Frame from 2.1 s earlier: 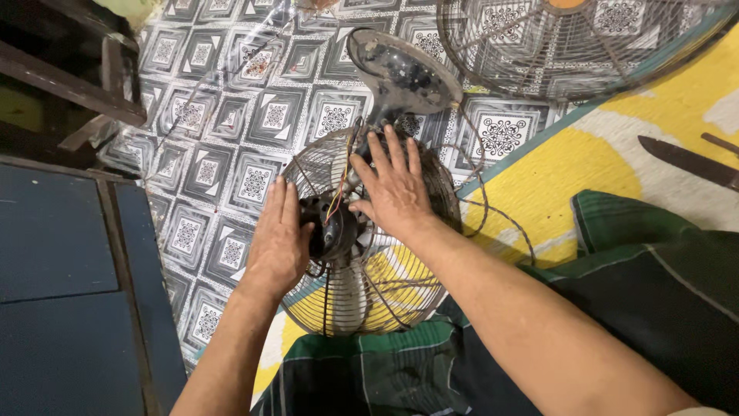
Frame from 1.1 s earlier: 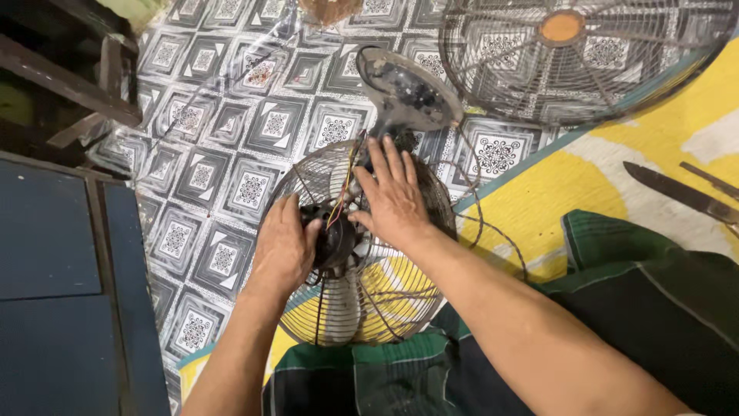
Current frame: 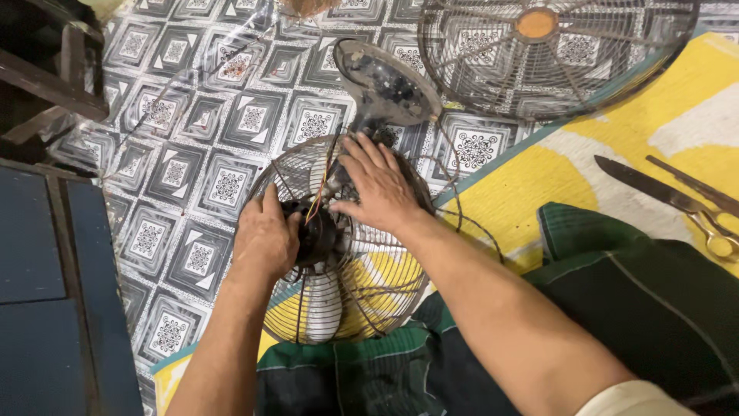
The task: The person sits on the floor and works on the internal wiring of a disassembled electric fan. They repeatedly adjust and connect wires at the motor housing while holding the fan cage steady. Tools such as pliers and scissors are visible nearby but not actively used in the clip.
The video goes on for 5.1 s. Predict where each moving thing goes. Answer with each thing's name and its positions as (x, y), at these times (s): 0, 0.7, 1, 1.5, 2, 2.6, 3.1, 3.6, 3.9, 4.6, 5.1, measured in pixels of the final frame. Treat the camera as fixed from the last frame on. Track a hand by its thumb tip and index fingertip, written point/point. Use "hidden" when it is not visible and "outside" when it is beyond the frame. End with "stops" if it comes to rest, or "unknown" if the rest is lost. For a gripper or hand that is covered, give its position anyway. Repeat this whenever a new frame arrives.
left hand: (295, 214)/(266, 185) (300, 220)/(264, 185) (299, 218)/(266, 185) (303, 219)/(265, 184) (303, 217)/(266, 184) (301, 217)/(268, 182) (304, 218)/(269, 183) (302, 221)/(269, 185) (304, 221)/(271, 185) (306, 222)/(275, 187) (320, 224)/(284, 189)
right hand: (329, 207)/(341, 153) (352, 169)/(390, 111) (356, 171)/(390, 114) (364, 168)/(408, 116) (360, 171)/(406, 124) (328, 199)/(347, 141) (329, 200)/(345, 143) (332, 183)/(353, 150) (333, 170)/(361, 172) (337, 181)/(362, 182) (315, 168)/(340, 146)

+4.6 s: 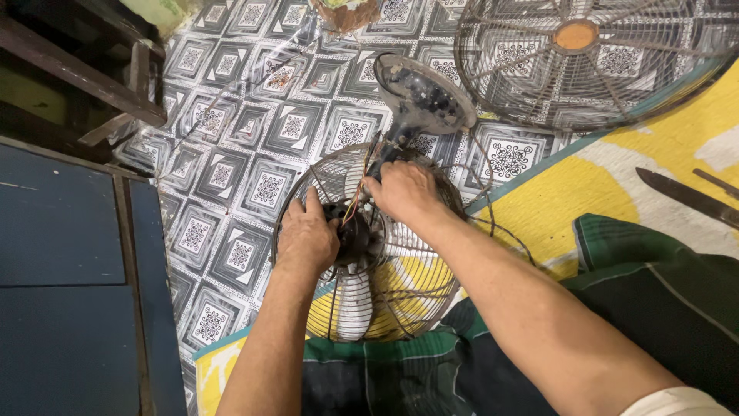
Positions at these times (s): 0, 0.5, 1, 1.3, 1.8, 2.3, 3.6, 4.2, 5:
electric fan with rear cage and black base: (367, 231) (370, 230) (385, 215) (353, 207) (352, 204) (354, 200) (370, 243) (361, 252) (362, 251)
left hand: (335, 221)/(306, 187) (348, 224)/(315, 189) (370, 213)/(337, 185) (358, 189)/(346, 183) (356, 189)/(339, 182) (359, 190)/(338, 178) (346, 228)/(313, 197) (339, 235)/(308, 199) (339, 230)/(307, 197)
right hand: (366, 183)/(390, 184) (349, 168)/(372, 149) (373, 112)/(350, 127) (353, 133)/(358, 133) (363, 195)/(369, 159) unknown

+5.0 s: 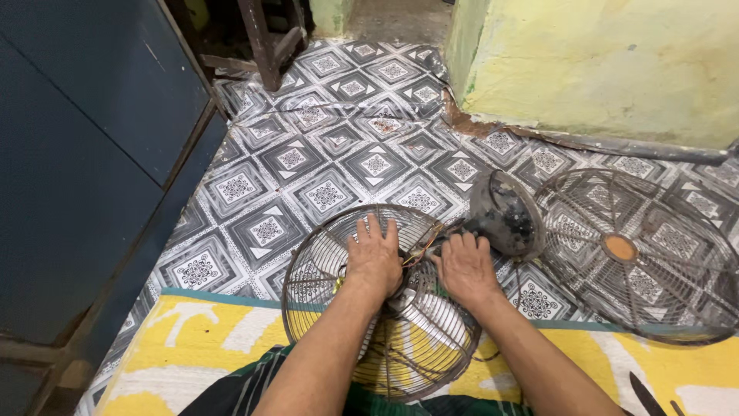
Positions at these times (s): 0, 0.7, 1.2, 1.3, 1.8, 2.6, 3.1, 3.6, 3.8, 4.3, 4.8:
right hand: (433, 256)/(450, 254) (434, 257)/(446, 241) (434, 253)/(454, 248) (438, 255)/(452, 245) (443, 255)/(445, 229) (442, 263)/(454, 245) (448, 265)/(444, 240) (450, 264)/(440, 241) (446, 269)/(441, 246) (443, 269)/(437, 248) (449, 270)/(438, 246)

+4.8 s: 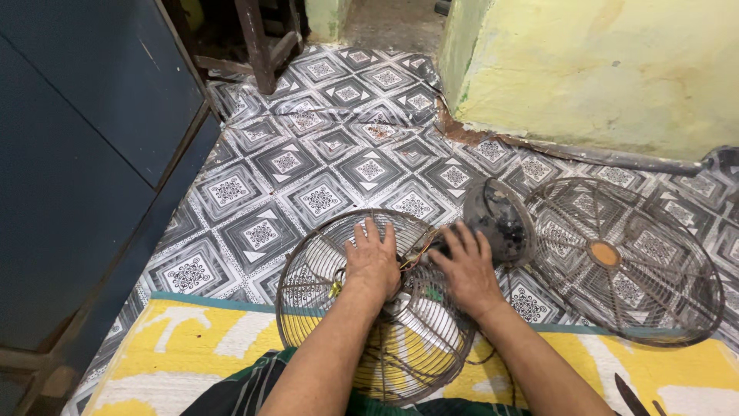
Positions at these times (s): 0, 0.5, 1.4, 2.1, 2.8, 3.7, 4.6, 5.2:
small round black knob: hidden hidden hidden hidden hidden (498, 247) (513, 304) (514, 296)
right hand: (442, 273)/(432, 249) (435, 272)/(429, 251) (437, 274)/(431, 246) (435, 273)/(436, 245) (433, 272)/(436, 247) (500, 256)/(487, 236) (510, 309)/(521, 300) (488, 244)/(506, 222)

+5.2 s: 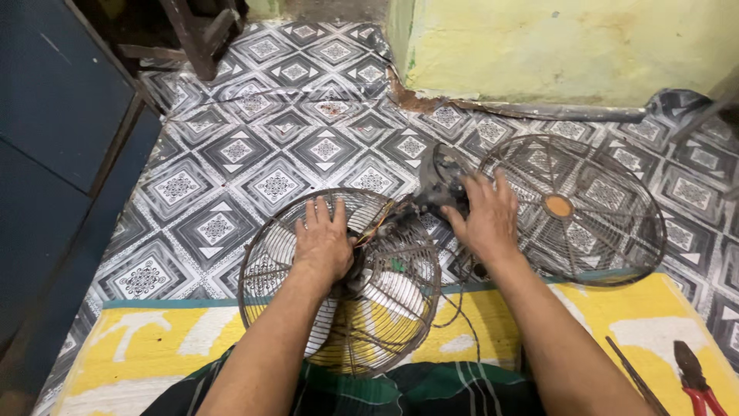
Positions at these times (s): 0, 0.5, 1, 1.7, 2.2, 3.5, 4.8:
electric fan with rear cage and black base: (358, 263) (356, 262) (351, 254) (336, 252) (355, 256) (359, 260) (352, 263)
left hand: (353, 237)/(336, 196) (355, 236)/(338, 196) (356, 228)/(338, 191) (361, 223)/(327, 189) (356, 241)/(329, 209) (368, 246)/(341, 211) (348, 231)/(338, 203)
right hand: (445, 212)/(461, 188) (379, 209)/(380, 205) (374, 215)/(387, 213) (382, 169)/(390, 150) (449, 141)/(468, 140) (414, 236)/(411, 215) (379, 254)/(384, 202)

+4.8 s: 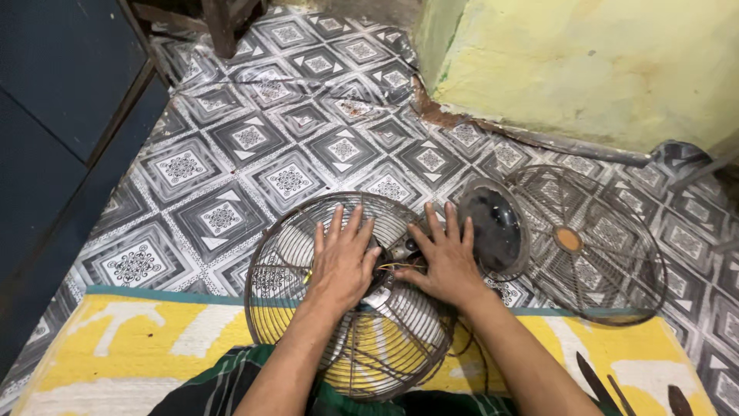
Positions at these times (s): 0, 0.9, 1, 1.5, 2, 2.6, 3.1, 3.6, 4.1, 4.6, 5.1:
left hand: (377, 249)/(369, 218) (384, 202)/(348, 173) (384, 201)/(347, 172) (383, 202)/(347, 173) (386, 204)/(349, 173) (389, 206)/(350, 175) (389, 206)/(351, 175) (389, 207)/(351, 176) (389, 209)/(351, 175) stops
right hand: (399, 277)/(411, 225) (396, 250)/(404, 231) (396, 248)/(403, 230) (394, 246)/(397, 227) (396, 246)/(398, 227) (396, 247)/(398, 228) (396, 245)/(397, 227) (396, 246)/(400, 227) (391, 248)/(398, 230) (395, 251)/(402, 232) (396, 251)/(400, 226)

